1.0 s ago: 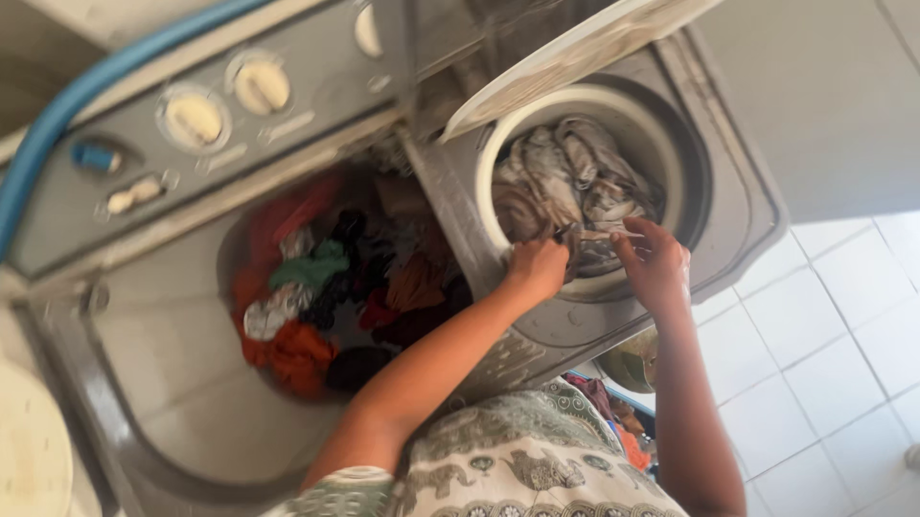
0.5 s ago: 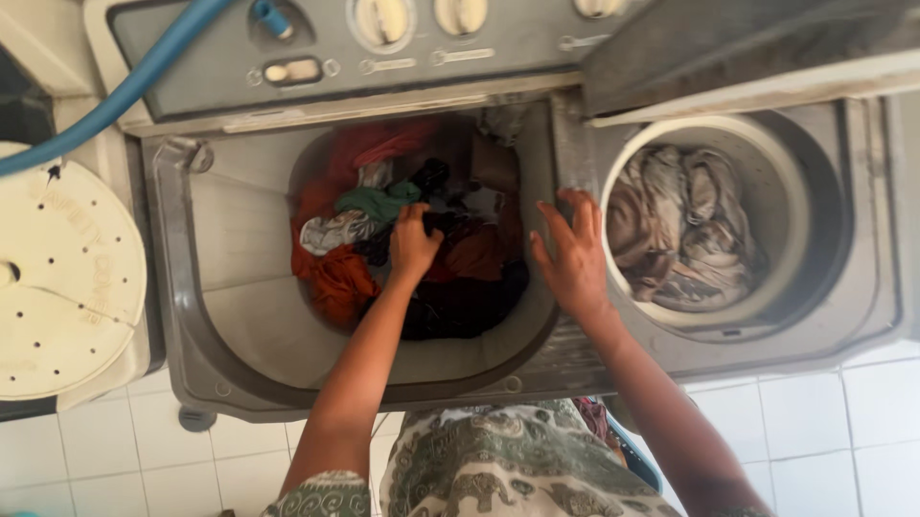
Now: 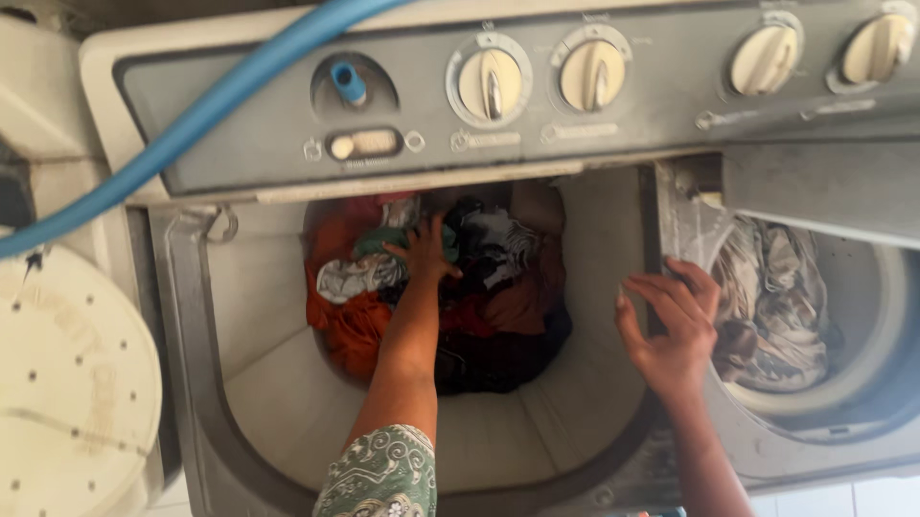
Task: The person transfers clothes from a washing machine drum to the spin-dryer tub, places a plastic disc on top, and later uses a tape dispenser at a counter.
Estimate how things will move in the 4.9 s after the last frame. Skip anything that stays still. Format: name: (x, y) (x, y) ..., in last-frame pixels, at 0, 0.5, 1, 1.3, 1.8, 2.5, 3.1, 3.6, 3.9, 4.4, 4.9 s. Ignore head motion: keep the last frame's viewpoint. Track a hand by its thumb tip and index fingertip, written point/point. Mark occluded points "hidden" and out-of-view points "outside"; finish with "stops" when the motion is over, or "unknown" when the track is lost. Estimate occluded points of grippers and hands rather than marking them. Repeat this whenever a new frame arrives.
green garment: (394, 241) (417, 321) (457, 419) (572, 466) outside (686, 296) outside (856, 378) (856, 378) (750, 252) outside
black patterned garment: (492, 244) (492, 244) (545, 324) (621, 438) (661, 394) (696, 357) outside outside outside outside outside
left hand: (457, 275)/(436, 215) (442, 322)/(425, 309) (473, 449)/(478, 439) outside/(624, 502) outside (559, 261)/(576, 278) outside/(885, 257) outside (766, 301)/(768, 269) (732, 338)/(742, 316) (862, 349)/(809, 288)
right hand: (626, 300)/(628, 285) (612, 301)/(613, 284) (441, 410)/(431, 338) (496, 411)/(493, 358) (850, 298)/(860, 274) (776, 324)/(742, 311) outside/(892, 341) outside (841, 379)/(884, 364) (704, 273)/(743, 275) outside/(909, 320)

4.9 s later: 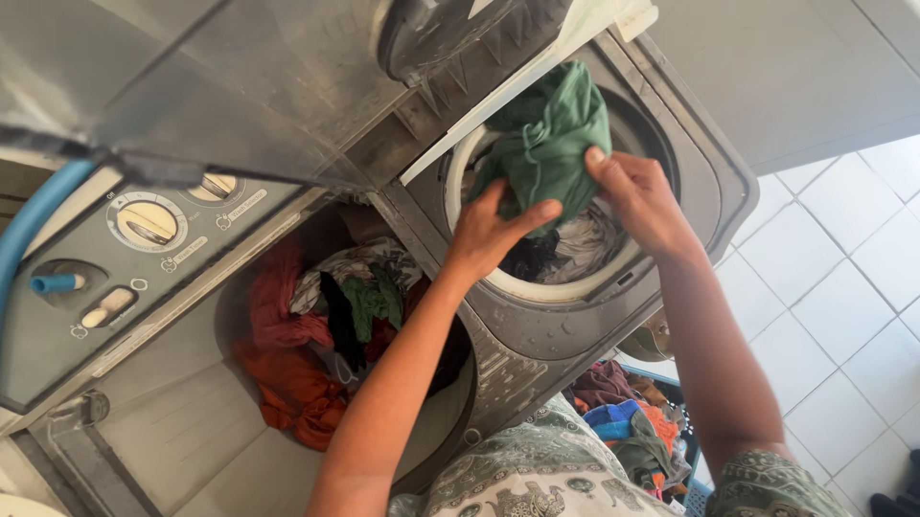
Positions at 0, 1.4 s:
green garment: (549, 141) (546, 190)
translucent round plastic lid: (496, 95) (490, 48)
left hand: (551, 215)/(521, 187) (471, 90)/(469, 75)
right hand: (592, 157)/(572, 174) (563, 189)/(574, 143)

